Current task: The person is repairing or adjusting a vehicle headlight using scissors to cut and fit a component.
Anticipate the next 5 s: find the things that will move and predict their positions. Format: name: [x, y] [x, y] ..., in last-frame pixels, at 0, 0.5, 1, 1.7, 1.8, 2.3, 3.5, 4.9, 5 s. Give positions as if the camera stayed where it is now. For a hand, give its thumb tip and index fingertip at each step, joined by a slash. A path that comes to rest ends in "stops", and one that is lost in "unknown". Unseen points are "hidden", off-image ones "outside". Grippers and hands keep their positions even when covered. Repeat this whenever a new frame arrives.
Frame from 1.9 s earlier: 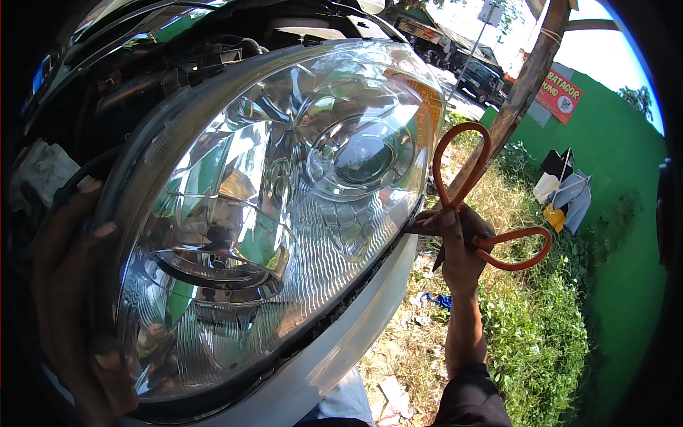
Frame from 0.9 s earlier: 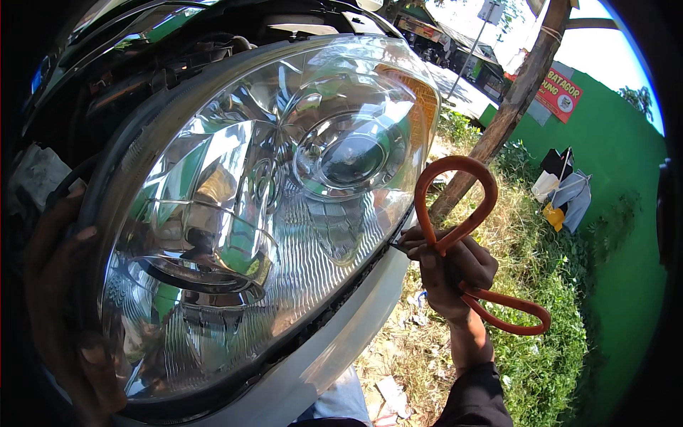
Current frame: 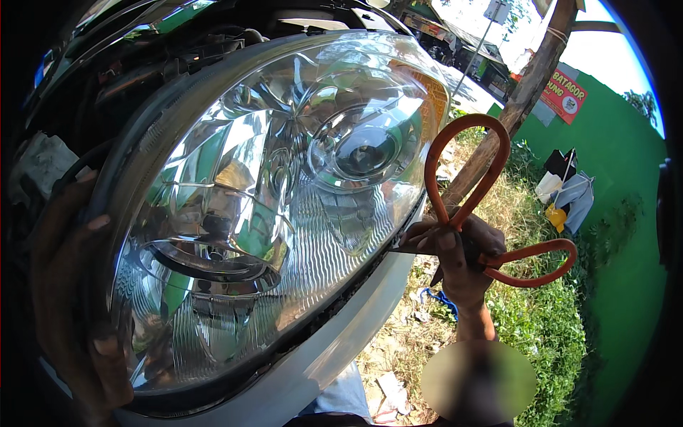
orange-handled scissors: [465, 243] [464, 247] [461, 252] [466, 245] [468, 243] [470, 239] [459, 255] [436, 223] [433, 222]
left hand: [120, 350]/[93, 216] [98, 339]/[79, 214] [98, 295]/[98, 225] [87, 321]/[72, 222] [104, 312]/[89, 216] [47, 266]/[49, 234] [109, 335]/[96, 212] [321, 333]/[354, 284] [332, 320]/[362, 272]
right hand: [430, 229]/[422, 228] [428, 230]/[416, 229] [432, 232]/[418, 241] [439, 224]/[426, 236] [447, 224]/[431, 235] [451, 220]/[430, 222] [441, 235]/[415, 253] [424, 204]/[402, 214] [421, 206]/[398, 215]

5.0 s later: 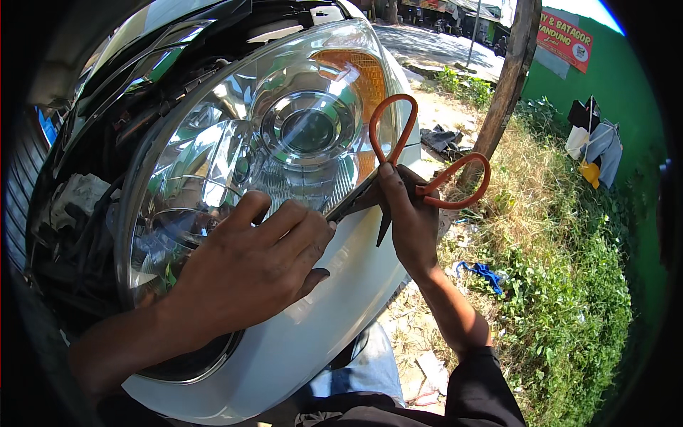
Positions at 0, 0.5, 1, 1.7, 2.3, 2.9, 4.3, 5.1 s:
orange-handled scissors: [404, 183] [400, 191] [421, 230] [416, 217] [403, 234] [397, 234] [399, 225] [394, 225]
left hand: [311, 277]/[328, 231] [317, 267]/[332, 223] [309, 295]/[335, 267] [260, 285]/[266, 267] [267, 281]/[270, 269] [253, 279]/[259, 269] stops
right hand: [384, 168]/[373, 181] [380, 175]/[367, 192] [399, 204]/[374, 239] [403, 189]/[381, 212] [397, 207]/[373, 220] [396, 208]/[370, 217] [391, 195]/[371, 197] [391, 198]/[372, 195]

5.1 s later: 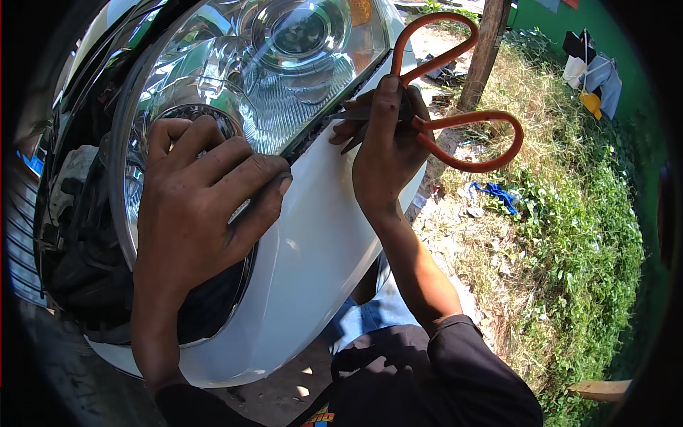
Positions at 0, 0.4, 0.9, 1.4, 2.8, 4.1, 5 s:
orange-handled scissors: [406, 107] [389, 99] [401, 100] [398, 104] [389, 103] [392, 123] [385, 121]
left hand: [263, 179]/[270, 167] [269, 183]/[273, 166] [280, 196]/[299, 156] [283, 171]/[312, 133] [270, 168]/[299, 139] [249, 196]/[262, 165] [265, 197]/[289, 167]
right hand: [398, 76]/[378, 82] [370, 73]/[352, 94] [387, 77]/[363, 102] [382, 81]/[358, 104] [369, 83]/[347, 106] [374, 96]/[353, 121] [368, 96]/[347, 129]

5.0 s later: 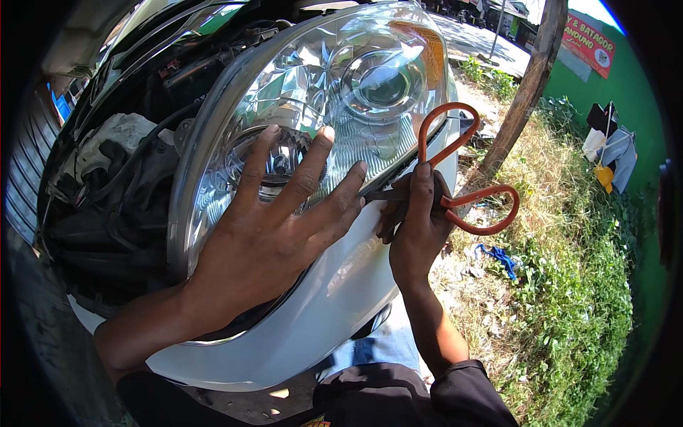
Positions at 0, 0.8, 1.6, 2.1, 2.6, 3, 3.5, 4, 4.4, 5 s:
orange-handled scissors: [435, 188] [438, 191] [483, 200] [436, 190] [437, 190] [434, 182] [435, 183] [491, 254] [459, 200] [432, 192]
left hand: [322, 230]/[348, 207] [321, 230]/[354, 212] [317, 235]/[341, 206] [321, 231]/[346, 208] [321, 220]/[347, 213] [323, 220]/[345, 213] [321, 235]/[357, 215] [326, 272]/[339, 248] [318, 243]/[318, 227] [304, 234]/[332, 212]
right hand: [428, 165]/[402, 187] [437, 166]/[405, 187] [476, 172]/[443, 198] [428, 168]/[399, 186] [433, 167]/[403, 188] [428, 158]/[401, 184] [431, 160]/[404, 186] [496, 236]/[438, 248] [452, 178]/[426, 202] [424, 168]/[394, 188]

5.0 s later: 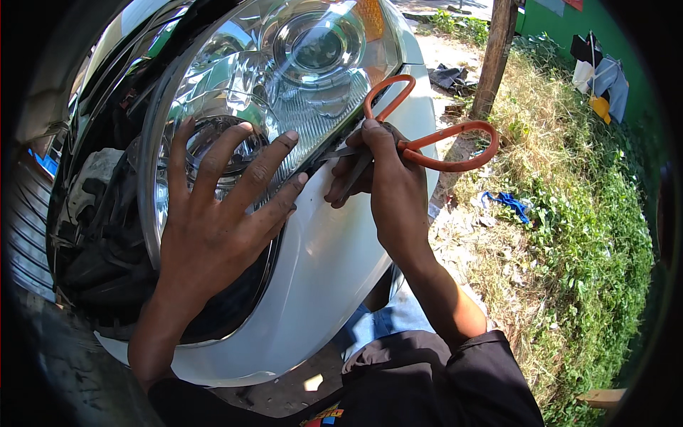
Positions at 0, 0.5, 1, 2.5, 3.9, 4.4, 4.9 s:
orange-handled scissors: [393, 141] [386, 140] [392, 147] [447, 117] [481, 85] [460, 102] [485, 90]
left hand: [273, 214]/[292, 186] [270, 204]/[292, 180] [247, 184]/[264, 158] [296, 229]/[294, 206] [315, 246]/[328, 203] [354, 201]/[355, 145] [352, 167]/[360, 129]
right hand: [376, 118]/[352, 146] [369, 123]/[349, 149] [371, 127]/[353, 153] [418, 115]/[408, 119] [450, 87]/[438, 78] [430, 104]/[425, 97] [466, 81]/[454, 81]

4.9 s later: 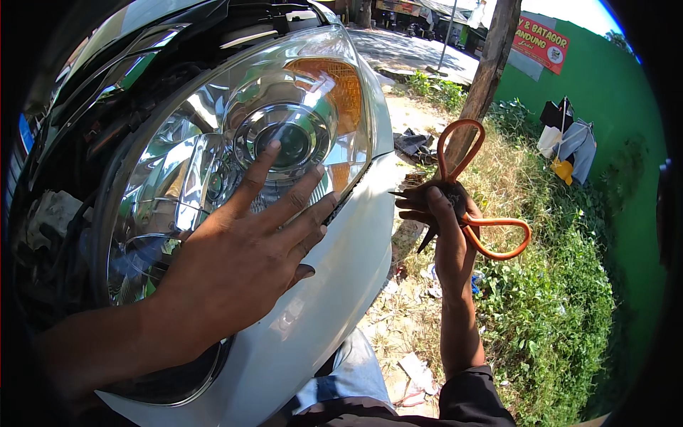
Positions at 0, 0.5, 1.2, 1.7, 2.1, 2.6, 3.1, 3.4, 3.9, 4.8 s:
orange-handled scissors: [452, 200] [441, 225] [429, 181] [420, 182] [424, 184] [424, 182] [428, 166] [421, 167] [457, 181] [385, 412]
left hand: [303, 278]/[315, 237] [325, 260]/[336, 219] [275, 291]/[291, 255] [280, 305]/[289, 273] [281, 313]/[293, 282] [287, 312]/[300, 281] [291, 316]/[301, 290] [291, 325]/[301, 302] [289, 342]/[305, 315] [359, 216]/[373, 187]
right hand: [435, 190]/[422, 185] [426, 213]/[410, 213] [405, 174]/[403, 169] [394, 178]/[393, 170] [397, 180]/[397, 172] [399, 179]/[397, 173] [398, 176]/[396, 160] [392, 177]/[398, 150] [432, 188]/[426, 177] [383, 416]/[379, 418]

